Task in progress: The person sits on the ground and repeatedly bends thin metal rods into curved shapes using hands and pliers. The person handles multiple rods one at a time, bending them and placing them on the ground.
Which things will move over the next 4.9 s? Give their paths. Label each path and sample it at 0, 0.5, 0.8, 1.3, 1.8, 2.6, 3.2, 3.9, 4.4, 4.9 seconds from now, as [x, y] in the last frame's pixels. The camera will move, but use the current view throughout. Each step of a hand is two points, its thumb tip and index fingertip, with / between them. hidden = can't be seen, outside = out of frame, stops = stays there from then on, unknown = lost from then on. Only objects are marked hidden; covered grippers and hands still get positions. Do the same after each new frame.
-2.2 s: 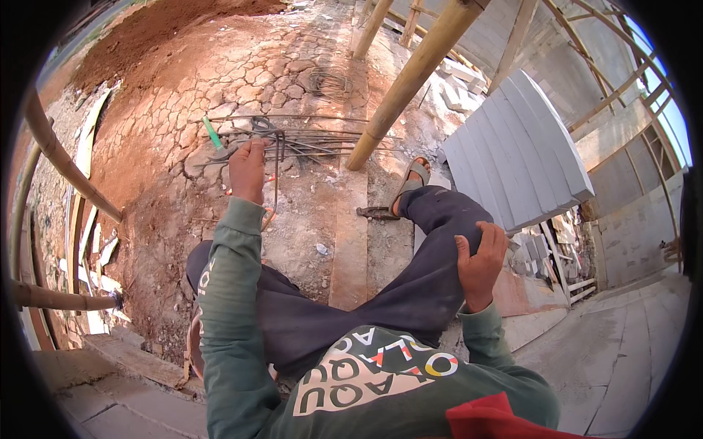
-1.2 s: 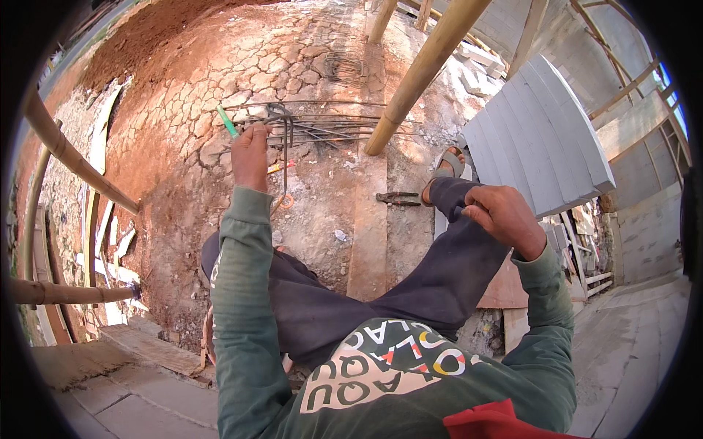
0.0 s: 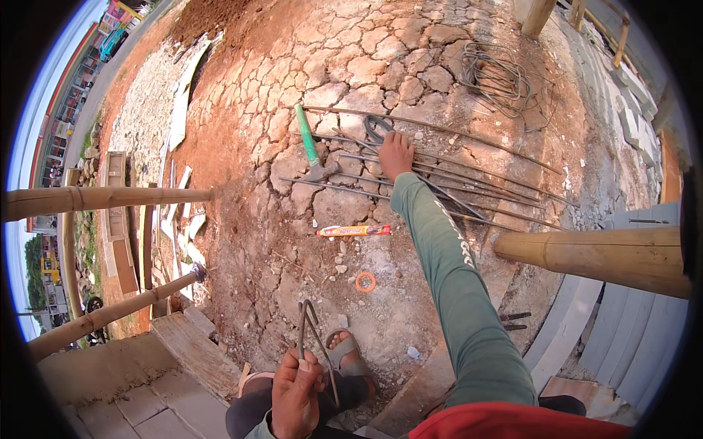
rectangular bent rebar stirrup: [316, 349] [337, 343] [316, 342] [343, 374] [435, 392] [409, 364] [395, 348] stops
looped bundle of black tie wire: [387, 140] [386, 142] [387, 128] hidden hidden outside outside [416, 434] [424, 412] [420, 416]
left hand: [308, 362]/[315, 357] [317, 356]/[325, 351] [313, 362]/[318, 355] [341, 365]/[346, 366] [413, 372]/[420, 374] [410, 400]/[379, 389] [407, 404]/[401, 381] [404, 394]/[385, 381] [406, 382]/[389, 368] [404, 380]/[390, 366]
right hand: [381, 144]/[392, 134] [388, 146]/[396, 139] [396, 124]/[403, 120] [587, 135]/[556, 91] outside outside outside outside [469, 437]/[486, 437] [473, 437]/outside

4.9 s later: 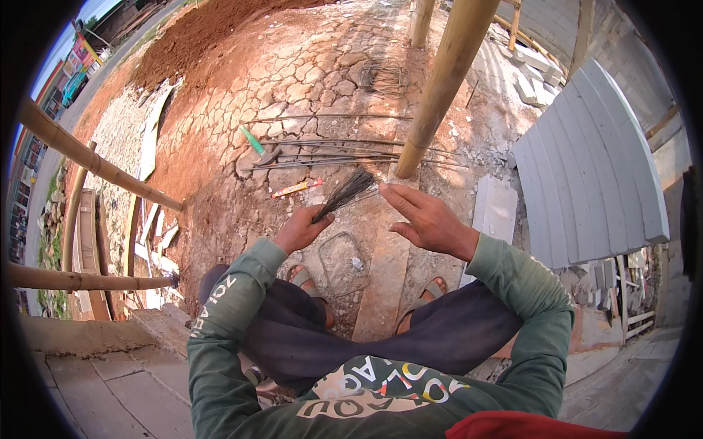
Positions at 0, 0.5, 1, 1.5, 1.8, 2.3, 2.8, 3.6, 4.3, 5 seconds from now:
looped bundle of black tie wire: [339, 198] [342, 202] [345, 207] [314, 191] [287, 181] [269, 234] hidden hidden [284, 254] [284, 254]
thin strand of tie wire: hidden hidden [365, 220] [369, 203] [401, 168] [460, 130] [404, 164] [333, 225] [374, 216] [379, 222]
left hand: [334, 217]/[326, 220] [334, 222]/[326, 223] [337, 227]/[327, 227] [310, 209]/[299, 203] [281, 195]/[270, 190] [277, 244]/[270, 230] [343, 225]/[342, 189] [228, 156]/[259, 144] [377, 223]/[391, 236] [369, 219]/[372, 213]
right hand: [396, 230]/[381, 188] [390, 227]/[387, 206] [392, 233]/[388, 218] [420, 204]/[440, 201] [462, 175]/[479, 187] [507, 155]/[517, 170] [451, 183]/[457, 189] [385, 275]/[387, 267] [380, 217]/[376, 216] [379, 228]/[384, 233]

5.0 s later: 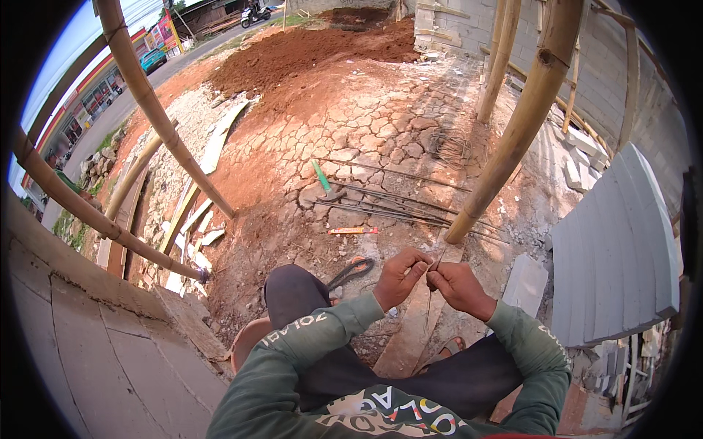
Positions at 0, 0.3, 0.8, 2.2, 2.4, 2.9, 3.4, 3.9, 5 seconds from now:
thin strand of tie wire: [432, 270] [432, 268] [435, 268] [399, 247] [398, 243] [388, 224] [469, 238] [437, 232] [411, 272]
left hand: [425, 265]/[427, 262] [426, 264]/[426, 266] [432, 276]/[437, 263] [337, 203]/[346, 203] [323, 200]/[332, 201] [256, 189]/[259, 196] [271, 255]/[270, 245] [379, 219]/[380, 216] [399, 235]/[408, 254]
right hand: [431, 274]/[433, 281] [431, 276]/[433, 281] [441, 263]/[439, 268] [431, 271]/[432, 267] [437, 268]/[439, 264] [509, 240]/[509, 240] [521, 234]/[523, 235] [486, 235]/[485, 235] [410, 288]/[407, 284]

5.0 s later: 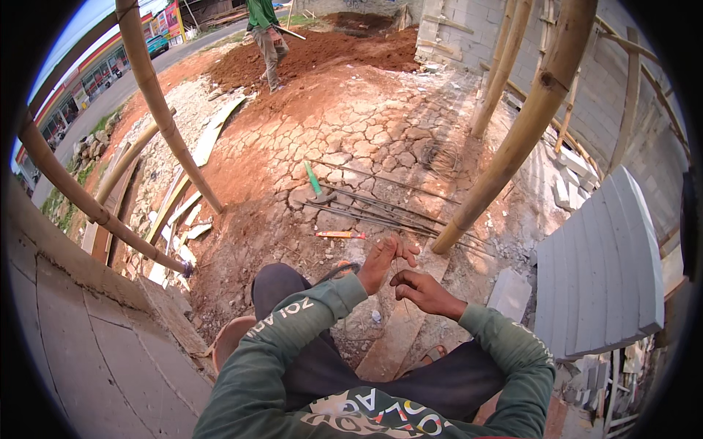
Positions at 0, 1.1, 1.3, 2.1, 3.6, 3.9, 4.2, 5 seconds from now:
thin strand of tie wire: [399, 274] [406, 246] [405, 246] [401, 262] [406, 256] stops
left hand: [390, 238]/[397, 256] [383, 223]/[390, 224] [383, 223]/[389, 223] [382, 221]/[388, 226] [401, 242]/[404, 226] [399, 239]/[402, 231] [396, 239]/[397, 234] [397, 240]/[401, 240]
right hand: [397, 290]/[394, 286] [418, 262]/[414, 269] [416, 265]/[412, 272] [409, 274]/[406, 285] [413, 267]/[407, 278] [412, 268]/[407, 278] [412, 267]/[406, 275] [417, 263]/[408, 256]

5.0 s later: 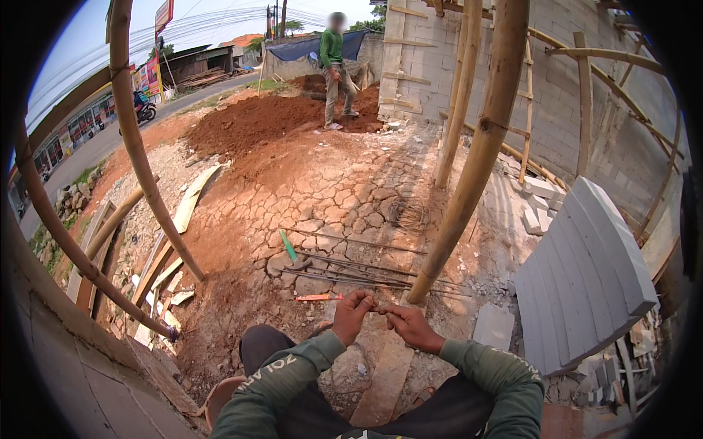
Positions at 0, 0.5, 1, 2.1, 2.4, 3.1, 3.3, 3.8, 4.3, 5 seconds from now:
left hand: [370, 298]/[373, 298] [375, 302]/[376, 305] [371, 297]/[373, 305] [375, 302]/[377, 306] [371, 299]/[370, 304] [372, 302]/[372, 303] [368, 296]/[371, 303] [373, 303]/[373, 305] [370, 299]/[374, 302] [377, 306]/[378, 316]

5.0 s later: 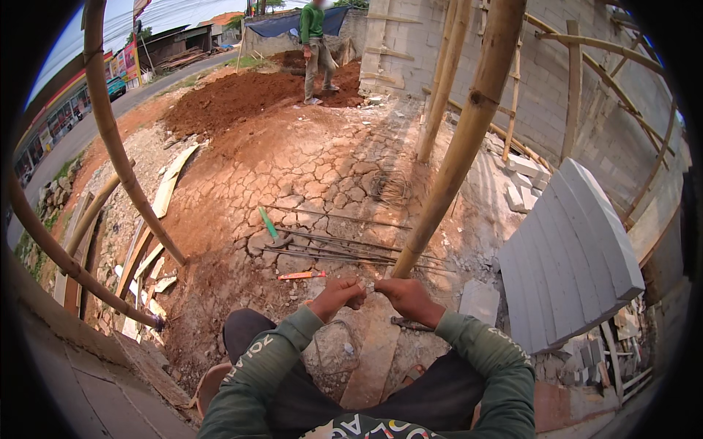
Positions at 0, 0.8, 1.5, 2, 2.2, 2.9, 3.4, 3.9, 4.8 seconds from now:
left hand: [362, 284]/[363, 294] [370, 304]/[367, 314] [368, 307]/[364, 305] [362, 299]/[360, 297] [362, 299]/[362, 297] [358, 277]/[370, 278] [349, 267]/[364, 274] [370, 293]/[365, 295] [367, 295]/[366, 294]
right hand: [383, 291]/[377, 286] [391, 294]/[384, 292] [393, 300]/[390, 301] [384, 301]/[384, 298] [387, 303]/[385, 301] [380, 293]/[374, 295] [378, 292]/[373, 290] [383, 285]/[382, 283] [383, 297]/[384, 293]

